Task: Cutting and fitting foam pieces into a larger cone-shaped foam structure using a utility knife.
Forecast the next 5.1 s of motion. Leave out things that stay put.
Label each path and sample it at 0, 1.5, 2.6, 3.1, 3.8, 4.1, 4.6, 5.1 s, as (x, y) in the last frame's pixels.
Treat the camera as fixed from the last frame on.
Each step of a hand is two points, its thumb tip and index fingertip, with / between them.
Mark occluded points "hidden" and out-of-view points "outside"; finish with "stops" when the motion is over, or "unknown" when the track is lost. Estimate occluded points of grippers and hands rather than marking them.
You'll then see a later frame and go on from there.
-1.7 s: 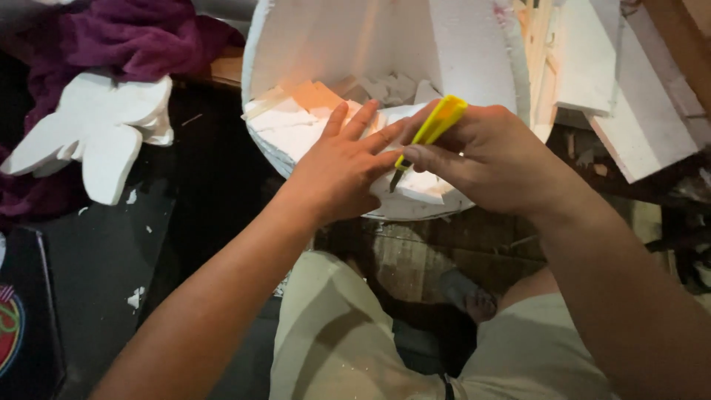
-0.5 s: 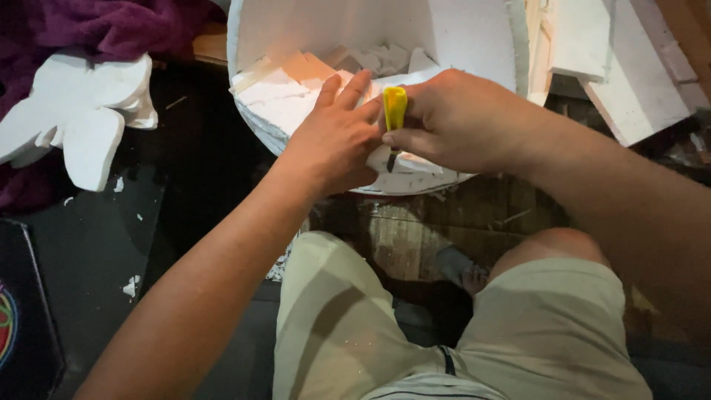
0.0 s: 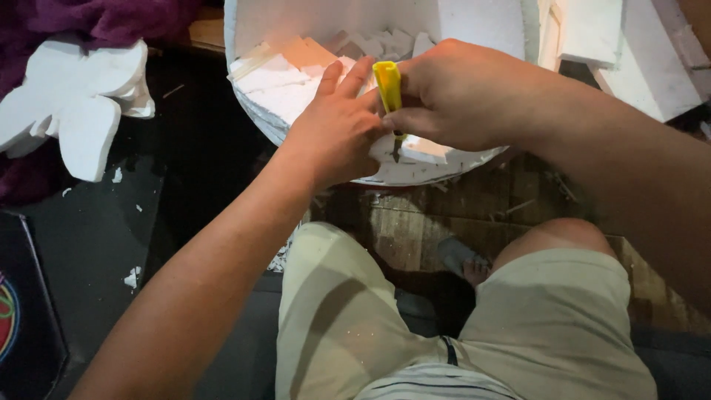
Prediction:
yellow utility knife: (391, 98) (389, 111) (406, 96) (418, 85) (420, 83) (411, 101) (423, 89) (426, 93)
left hand: (369, 161)/(393, 128) (365, 156)/(382, 127) (369, 159)/(405, 126) (369, 161)/(404, 128) (371, 164)/(410, 125) (367, 160)/(407, 127) (373, 169)/(413, 120) (372, 166)/(418, 118)
right hand: (391, 123)/(423, 124) (394, 133)/(420, 134) (404, 124)/(419, 126) (416, 118)/(428, 119) (420, 115)/(436, 117) (406, 130)/(425, 127) (418, 122)/(445, 123) (416, 126)/(456, 122)

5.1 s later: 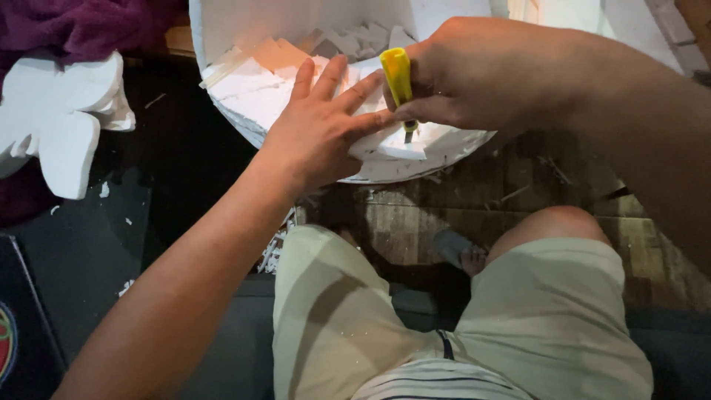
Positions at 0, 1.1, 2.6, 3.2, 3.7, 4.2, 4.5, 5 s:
yellow utility knife: (400, 87) (423, 65) (422, 89) (425, 93) (430, 85) (436, 84) (426, 103) (433, 98)
small white foam wedge: (402, 153) (346, 307) (365, 318) stops
left hand: (355, 163)/(398, 112) (355, 163)/(407, 109) (379, 152)/(420, 98) (377, 150)/(416, 99) stops
right hand: (392, 121)/(433, 114) (421, 100)/(428, 105) (411, 119)/(453, 116) (417, 120)/(439, 120) (420, 116)/(428, 119) (426, 112)/(429, 112) (424, 125)/(428, 126) (431, 124)/(428, 119)

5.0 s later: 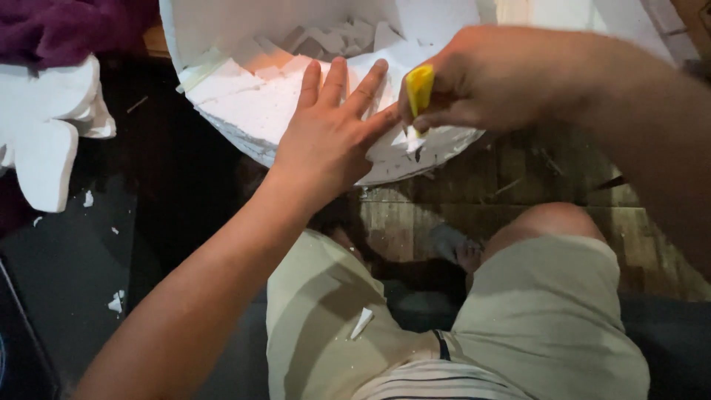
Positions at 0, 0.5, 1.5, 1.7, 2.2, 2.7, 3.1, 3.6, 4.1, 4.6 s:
yellow utility knife: (419, 98) (427, 85) (649, 102) (672, 156) (484, 155) (454, 167) (460, 161) (460, 141) (450, 149) (452, 151)
left hand: (365, 156)/(401, 101) (366, 149)/(410, 98) (415, 155)/(413, 90) (420, 142)/(410, 92) (331, 94)/(349, 50) (337, 220)/(325, 194) (322, 186)/(302, 165) (382, 177)/(411, 76) (408, 115)/(418, 55) (451, 79)/(407, 47)
right hand: (418, 124)/(415, 120) (427, 112)/(427, 115) (610, 115)/(610, 96) outside/(664, 138) (498, 180)/(482, 156) (450, 178)/(444, 171) (456, 167)/(448, 156) (463, 152)/(457, 139) (457, 158)/(453, 143) (458, 160)/(455, 146)

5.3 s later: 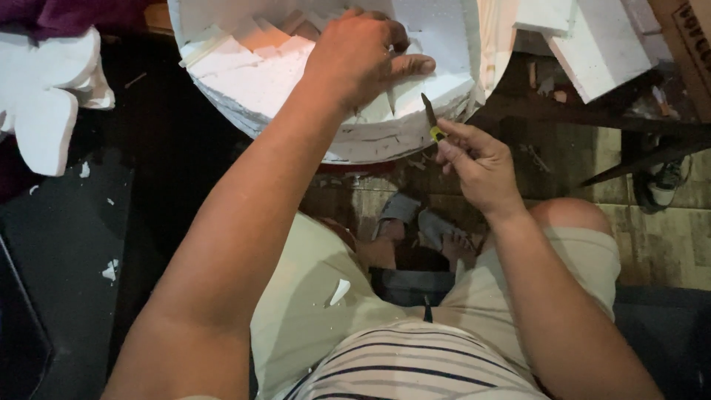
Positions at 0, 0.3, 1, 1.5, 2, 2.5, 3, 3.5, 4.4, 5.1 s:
yellow utility knife: (437, 133) (432, 129) (435, 136) (430, 137) (427, 134) (425, 137) (418, 139) (417, 138) (409, 133) (408, 134)
right hand: (442, 145)/(438, 122) (440, 140)/(436, 119) (442, 148)/(436, 125) (435, 151)/(431, 126) (435, 150)/(430, 128) (434, 150)/(429, 133) (425, 152)/(420, 142) (425, 151)/(421, 140) (418, 147)/(416, 141) (422, 155)/(424, 152)

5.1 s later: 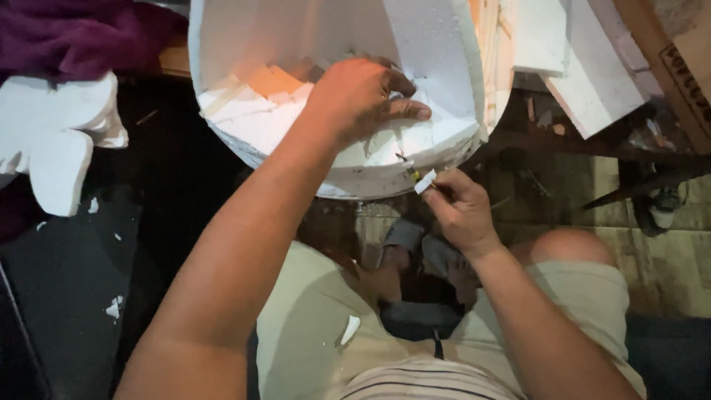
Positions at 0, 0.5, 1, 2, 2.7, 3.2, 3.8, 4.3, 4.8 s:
yellow utility knife: (414, 174) (408, 176) (407, 180) (403, 188) (401, 191) (395, 183) (400, 183) (400, 186) (384, 199)
left hand: (434, 119)/(409, 99) (433, 119)/(408, 98) (433, 120)/(408, 98) (433, 118)/(411, 100) (399, 145)/(402, 101) (392, 149)/(402, 111) stops
right hand: (429, 194)/(431, 191) (422, 194)/(424, 192) (419, 197)/(421, 192) (405, 201)/(405, 191) (403, 210)/(408, 193) (398, 200)/(396, 189) (398, 199)/(401, 189) (402, 200)/(404, 189) (389, 208)/(387, 193)

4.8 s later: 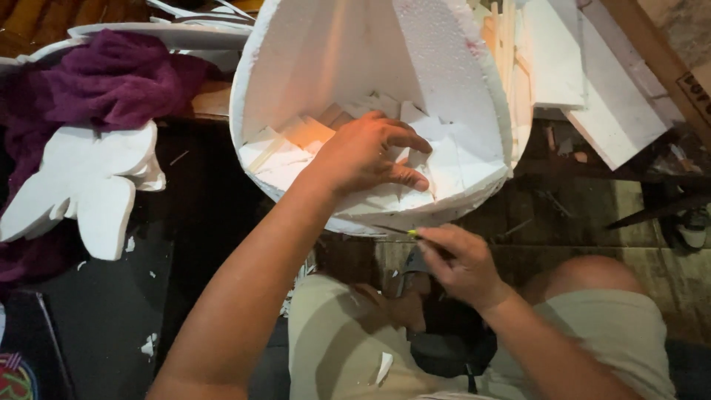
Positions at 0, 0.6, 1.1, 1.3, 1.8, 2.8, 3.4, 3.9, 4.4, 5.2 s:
yellow utility knife: (414, 234) (463, 196) (449, 232) (504, 226) (543, 272) (562, 223) (500, 160) (491, 193) (482, 192) (474, 202)
left hand: (427, 191)/(427, 153) (383, 220)/(382, 197) (374, 221)/(376, 215) (371, 232)/(370, 224) (371, 230)/(370, 223) (347, 183)/(343, 186) (264, 156)/(260, 161) (342, 196)/(340, 198) (339, 188)/(348, 181) (354, 104)/(342, 90)
right hand: (419, 242)/(417, 229) (465, 215)/(470, 191) (472, 235)/(461, 216) (511, 231)/(496, 207) (607, 266)/(528, 244) (554, 205)/(538, 202) (503, 188)/(506, 163) (492, 192)/(484, 189) (483, 195)/(480, 182) (477, 204)/(470, 188)

